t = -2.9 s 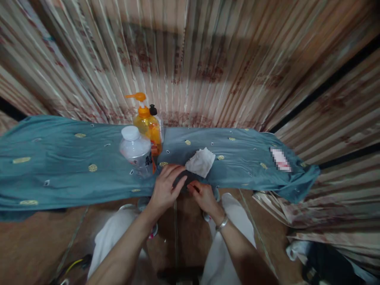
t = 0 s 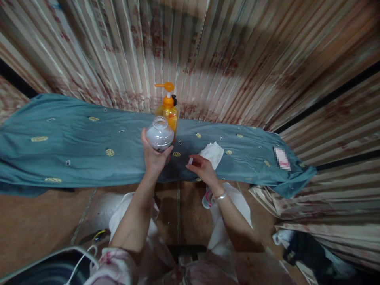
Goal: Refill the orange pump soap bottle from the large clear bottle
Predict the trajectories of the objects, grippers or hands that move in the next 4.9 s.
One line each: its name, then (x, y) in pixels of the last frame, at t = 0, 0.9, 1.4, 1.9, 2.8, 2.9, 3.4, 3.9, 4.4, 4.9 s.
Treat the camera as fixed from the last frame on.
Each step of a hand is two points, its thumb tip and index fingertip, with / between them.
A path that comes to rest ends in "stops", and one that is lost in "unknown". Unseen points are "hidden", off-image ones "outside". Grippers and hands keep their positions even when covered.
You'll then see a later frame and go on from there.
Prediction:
white bottle cap: (191, 161) (183, 162) stops
orange soap bottle: (169, 119) (169, 119) (165, 116) (182, 134) (228, 182) (230, 195) (224, 185) (219, 180) (219, 178) (217, 176)
orange pump head with tube: (169, 99) (169, 99) (167, 99) (186, 109) (244, 140) (246, 149) (243, 152) (245, 151) (244, 150) (241, 147)
left hand: (172, 147)/(146, 127) (169, 149)/(133, 130) (183, 161)/(166, 143) (197, 161)/(185, 140) (228, 199)/(213, 154) (235, 213)/(221, 163) (221, 202)/(210, 162) (220, 198)/(209, 159) (220, 196)/(208, 158) (219, 193)/(207, 157)
right hand: (186, 165)/(188, 158) (182, 154)/(187, 143) (162, 110)/(166, 98) unknown

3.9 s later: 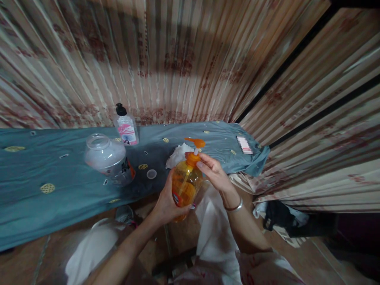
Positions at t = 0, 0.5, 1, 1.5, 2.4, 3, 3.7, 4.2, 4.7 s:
orange soap bottle: (185, 187) (185, 185) (184, 184) (181, 180) (181, 180) (179, 179) (192, 184) (201, 192) (194, 183)
orange pump head with tube: (193, 158) (193, 156) (190, 154) (184, 149) (194, 129) (255, 75) (152, 136) (147, 150) (147, 146)
left hand: (191, 204)/(173, 167) (191, 202)/(173, 166) (190, 199)/(171, 165) (187, 196)/(166, 163) (186, 196)/(168, 162) (184, 194)/(165, 163) (191, 209)/(180, 171) (194, 218)/(189, 177) (190, 206)/(179, 170)
right hand: (195, 164)/(191, 160) (193, 162)/(191, 157) (187, 160)/(189, 153) (181, 155)/(185, 148) (195, 130)/(193, 133) (256, 75)/(256, 84) (154, 137)/(152, 138) (145, 149)/(145, 150) (169, 139)/(166, 134)

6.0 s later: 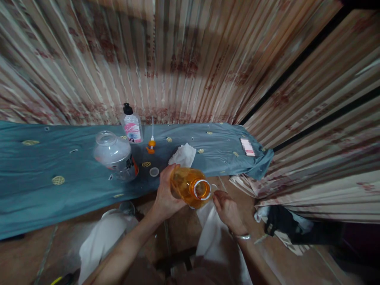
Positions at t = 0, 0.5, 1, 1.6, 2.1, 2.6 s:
orange soap bottle: (190, 187) (172, 194) (151, 202) (138, 203) (148, 196) (172, 188)
right hand: (215, 196)/(212, 194) (204, 196)/(200, 190) (178, 194)/(176, 186) (163, 215)/(161, 198) (171, 208)/(165, 191) (163, 206)/(169, 187)

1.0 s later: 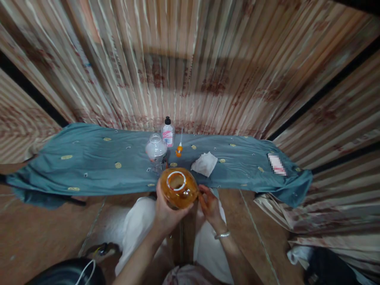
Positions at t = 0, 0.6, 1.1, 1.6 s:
orange soap bottle: (178, 188) (169, 188) (176, 184) (194, 183)
left hand: (187, 202)/(166, 179) (179, 202)/(158, 182) (186, 200)/(163, 180) (193, 203)/(174, 176)
right hand: (199, 192)/(197, 185) (186, 200)/(185, 188) (193, 196)/(189, 183) (186, 195)/(192, 182)

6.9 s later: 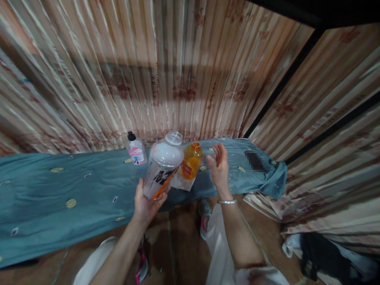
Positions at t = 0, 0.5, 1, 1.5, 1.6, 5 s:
large clear plastic bottle: (162, 169) (154, 168) (155, 172) (156, 170) (156, 169) hidden
left hand: (144, 180)/(158, 176) (135, 178)/(146, 173) (130, 181)/(138, 176) (131, 177)/(138, 173) (132, 177)/(138, 173) unknown
right hand: (204, 157)/(217, 143) (185, 168)/(194, 156) (184, 166)/(194, 156) (181, 170)/(190, 157) (180, 169)/(190, 157) (183, 159)/(198, 144)

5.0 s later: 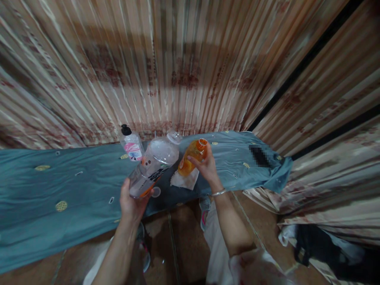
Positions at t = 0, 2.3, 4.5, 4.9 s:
right hand: (186, 157)/(203, 139) (184, 161)/(197, 143) (186, 164)/(196, 148) (186, 163)/(196, 147)

